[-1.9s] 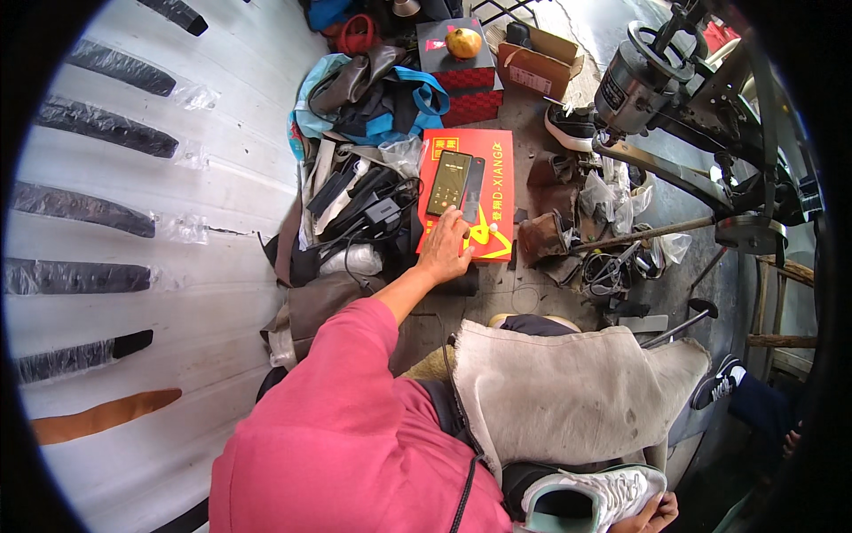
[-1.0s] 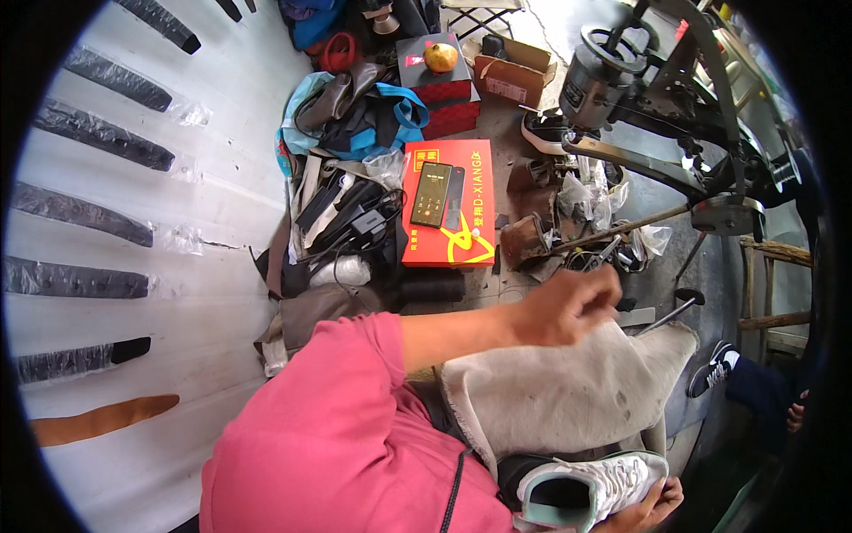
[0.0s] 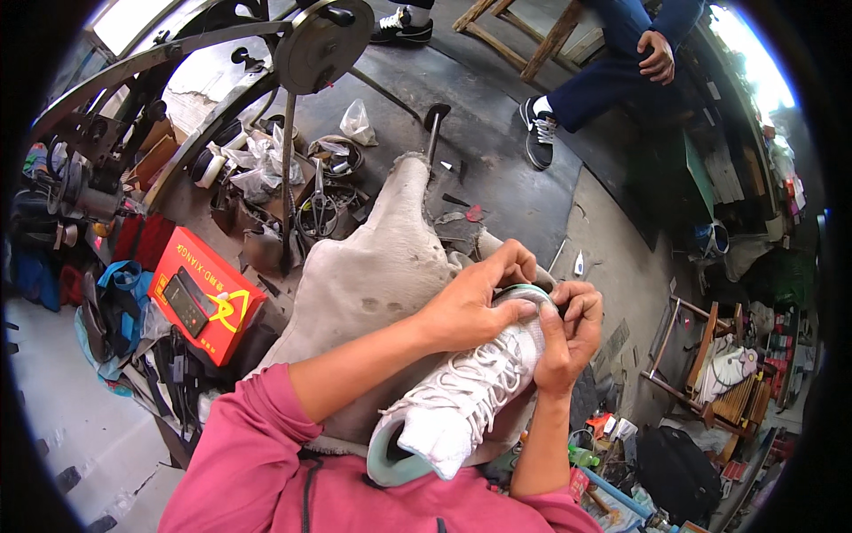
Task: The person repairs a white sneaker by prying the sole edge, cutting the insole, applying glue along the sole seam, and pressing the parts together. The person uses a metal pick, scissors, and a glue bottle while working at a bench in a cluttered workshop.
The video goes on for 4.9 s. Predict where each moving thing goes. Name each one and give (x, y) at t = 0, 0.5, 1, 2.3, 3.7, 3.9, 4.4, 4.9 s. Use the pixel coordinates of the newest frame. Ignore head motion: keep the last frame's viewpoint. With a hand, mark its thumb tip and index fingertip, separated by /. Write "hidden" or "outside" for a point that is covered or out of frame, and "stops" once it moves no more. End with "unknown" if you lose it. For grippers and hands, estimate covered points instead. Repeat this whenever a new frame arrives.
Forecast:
white sneaker with mint lining: (462, 386) (466, 384) (465, 385) (459, 385) (500, 375) stops
left hand: (529, 311)/(525, 278) (538, 311)/(535, 281) (533, 309)/(531, 287) (528, 307)/(525, 292) (557, 297)/(553, 277) stops
right hand: (547, 307)/(570, 319) (546, 308)/(568, 318) (543, 312)/(563, 321) (540, 318)/(562, 315) (570, 293)/(583, 308) stops

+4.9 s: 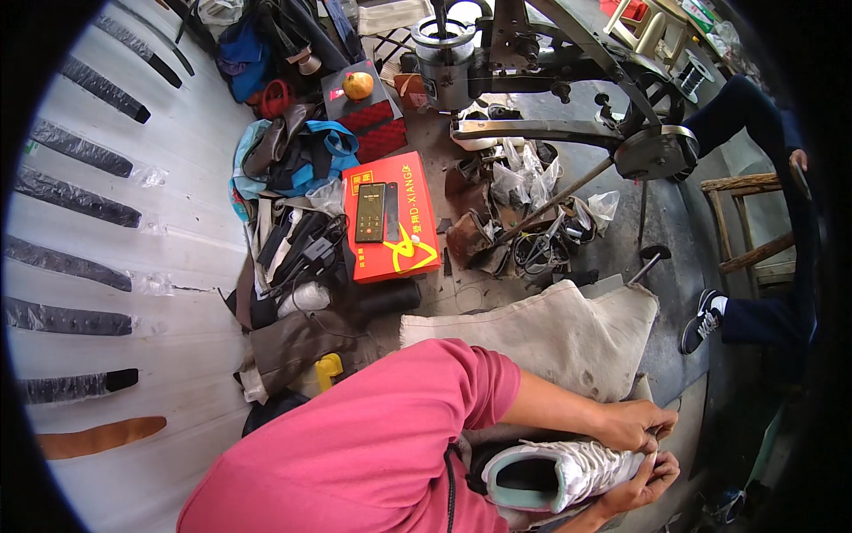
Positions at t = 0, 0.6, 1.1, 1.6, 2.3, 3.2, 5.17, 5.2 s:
white sneaker with mint lining: (566, 474) (566, 473) (567, 473) (566, 473) (565, 473) (564, 472) (556, 454) (557, 453)
left hand: (648, 451)/(656, 435) (648, 451)/(657, 435) (649, 451)/(657, 435) (648, 451)/(658, 435) (648, 449)/(658, 434) (647, 450)/(656, 434) (631, 434)/(638, 424) (631, 434)/(638, 425)
right hand: (657, 455)/(653, 473) (657, 455)/(654, 472) (658, 455)/(654, 472) (657, 455)/(654, 472) (655, 455)/(653, 472) (654, 455)/(652, 473) (638, 448)/(640, 461) (637, 448)/(640, 461)

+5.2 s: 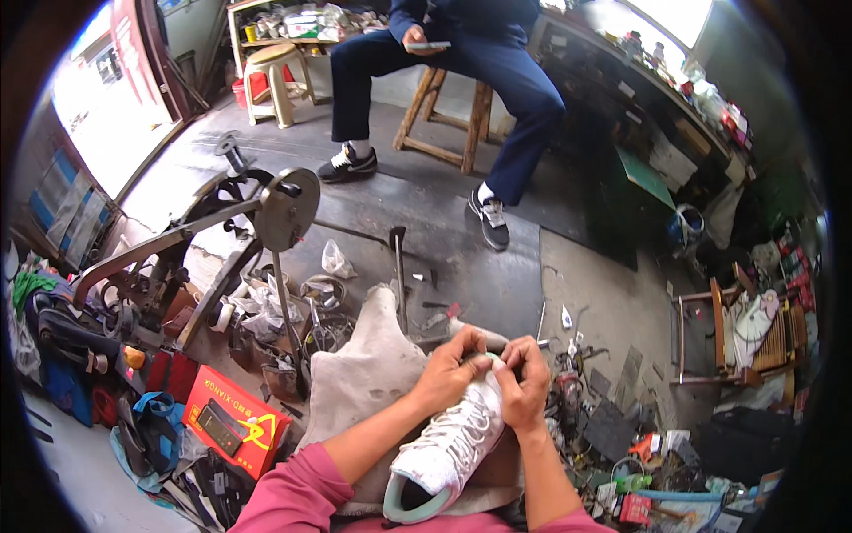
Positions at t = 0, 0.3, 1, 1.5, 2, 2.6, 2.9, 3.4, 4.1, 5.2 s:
white sneaker with mint lining: (450, 440) (448, 442) (447, 442) (448, 442) (448, 442) (464, 451) (472, 447) (482, 441) (481, 439) (467, 423)
left hand: (487, 363)/(482, 353) (484, 362)/(479, 354) (484, 360)/(476, 353) (481, 358)/(474, 352) (482, 360)/(476, 354) (498, 356)/(491, 347) (504, 353)/(498, 343) stops
right hand: (501, 364)/(514, 367) (499, 368)/(510, 357) (493, 366)/(505, 352) (492, 366)/(504, 360) (495, 365)/(508, 363) (509, 361)/(525, 363) (512, 355)/(526, 360) (510, 348)/(530, 357) (509, 350)/(528, 356) (500, 356)/(511, 357)

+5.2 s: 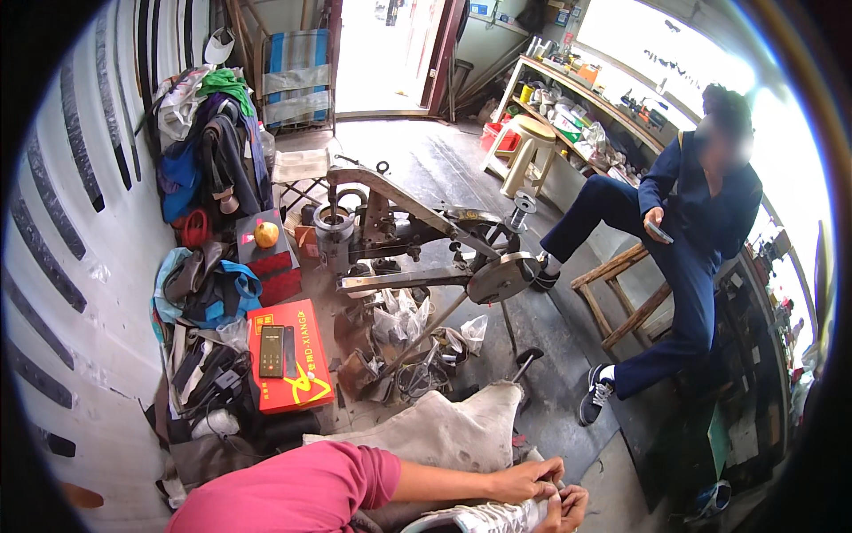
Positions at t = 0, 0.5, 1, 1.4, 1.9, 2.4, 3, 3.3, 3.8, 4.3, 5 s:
white sneaker with mint lining: (482, 521) (483, 522) (488, 529) (495, 532) outside (498, 532) (491, 531) (490, 522) (487, 521) (485, 522) (478, 532)

